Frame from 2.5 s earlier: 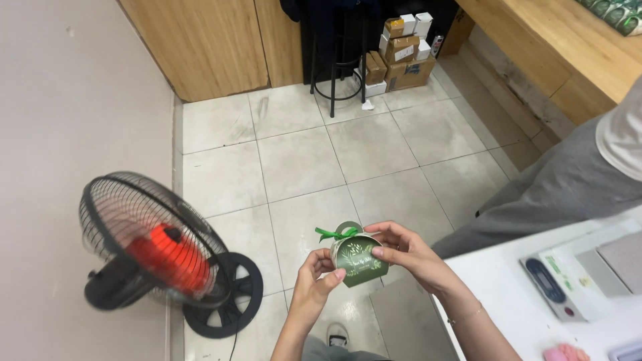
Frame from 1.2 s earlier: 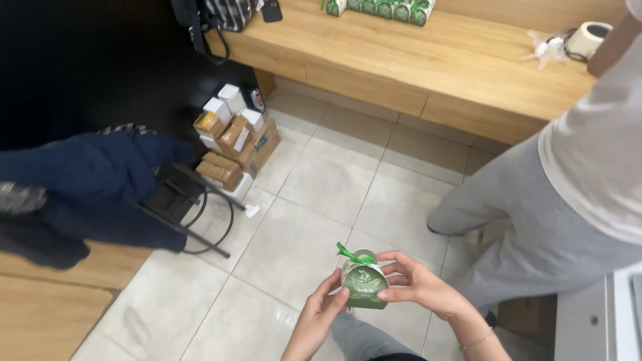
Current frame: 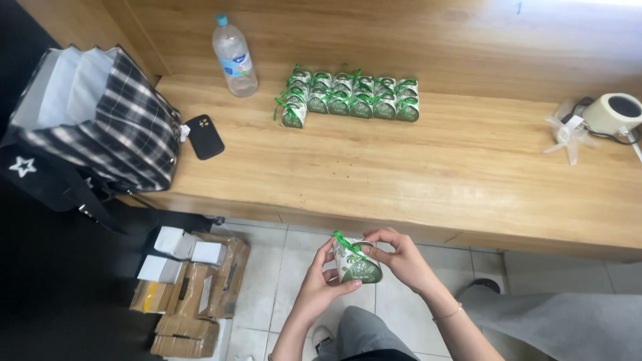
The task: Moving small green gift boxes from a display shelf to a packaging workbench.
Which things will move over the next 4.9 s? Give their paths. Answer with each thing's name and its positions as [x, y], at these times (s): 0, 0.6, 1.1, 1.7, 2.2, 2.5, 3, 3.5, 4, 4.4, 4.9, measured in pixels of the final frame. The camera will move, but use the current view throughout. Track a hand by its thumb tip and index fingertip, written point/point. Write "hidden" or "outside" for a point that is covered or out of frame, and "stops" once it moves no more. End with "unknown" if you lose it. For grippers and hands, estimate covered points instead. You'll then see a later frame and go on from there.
green gift box with ribbon: [356, 262] [323, 132] [314, 118] [310, 117] [311, 115] [311, 115] hidden hidden hidden hidden hidden
left hand: [359, 284]/[334, 238] [322, 185]/[317, 182] [316, 194]/[313, 194] [311, 202]/[307, 204] [280, 206]/[277, 205] [259, 279]/[255, 279] outside outside outside outside unknown
right hand: [366, 250]/[363, 247] [330, 129]/[333, 126] [316, 117]/[323, 114] [315, 117]/[318, 105] [275, 174]/[268, 166] [262, 267]/[255, 267] outside outside outside outside unknown

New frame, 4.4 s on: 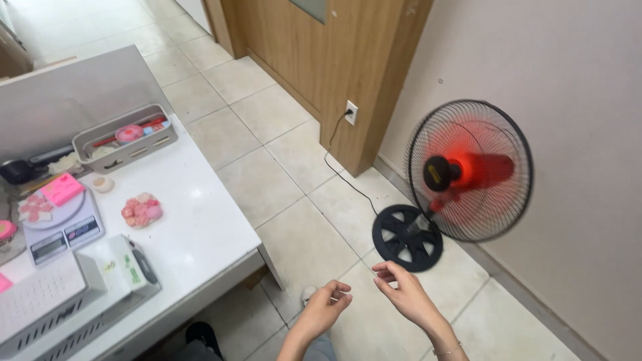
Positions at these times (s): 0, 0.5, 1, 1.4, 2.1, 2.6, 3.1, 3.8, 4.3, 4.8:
left hand: [349, 297]/[348, 291] [298, 168]/[298, 169] [277, 86]/[277, 90] [257, 78]/[257, 82] outside outside outside outside outside outside
right hand: [376, 279]/[374, 271] [332, 167]/[330, 166] [303, 83]/[301, 85] [276, 46]/[275, 49] outside outside outside outside outside outside

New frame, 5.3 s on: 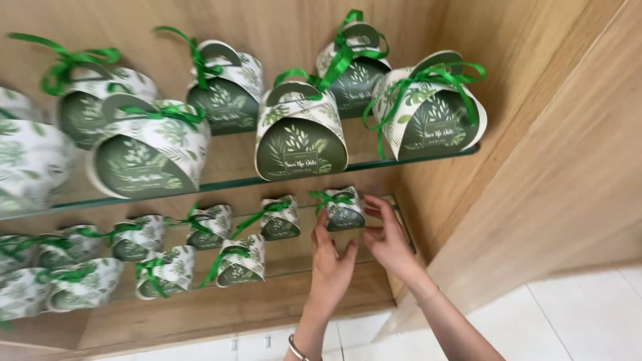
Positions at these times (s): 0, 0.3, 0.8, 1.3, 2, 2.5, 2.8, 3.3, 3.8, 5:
green gift box with ribbon: [343, 210] [351, 211] [372, 267] [468, 343] outside outside outside outside outside outside
left hand: [353, 241]/[321, 208] [355, 231]/[331, 202] [376, 290]/[347, 257] outside/[452, 309] outside outside outside outside outside outside
right hand: [366, 234]/[366, 197] [365, 227]/[359, 187] [376, 270]/[380, 241] [487, 335]/[471, 320] outside outside outside outside outside outside

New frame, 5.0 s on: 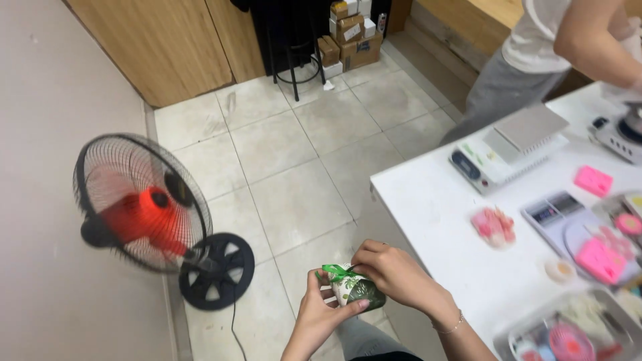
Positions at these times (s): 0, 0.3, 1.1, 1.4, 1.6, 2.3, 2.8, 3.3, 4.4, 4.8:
green gift box with ribbon: [356, 289] [350, 178] [337, 49] [363, 35] [382, 11] outside outside outside outside outside
left hand: [366, 301]/[334, 274] [356, 179]/[334, 171] [338, 37]/[331, 43] [365, 26]/[358, 30] [383, 5]/[378, 10] outside/[424, 1] outside outside [417, 30]/[412, 30] [423, 30]/[417, 31]
right hand: [361, 272]/[360, 268] [355, 161]/[344, 155] [347, 37]/[342, 34] [374, 24]/[373, 22] outside outside outside outside outside outside

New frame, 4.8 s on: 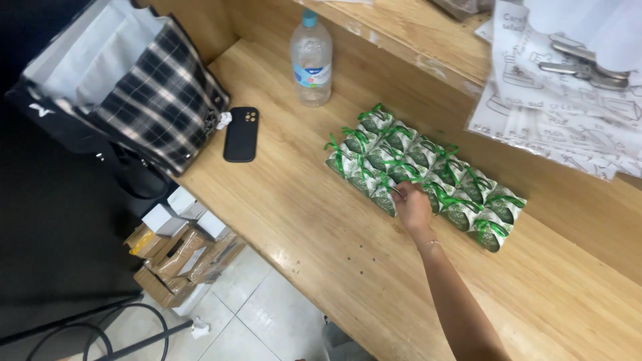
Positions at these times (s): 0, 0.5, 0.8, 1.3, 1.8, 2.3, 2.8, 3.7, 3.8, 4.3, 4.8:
left hand: [315, 352]/[303, 334] outside outside outside outside outside unknown
right hand: [392, 192]/[398, 189] [288, 307]/[284, 294] outside outside outside outside unknown

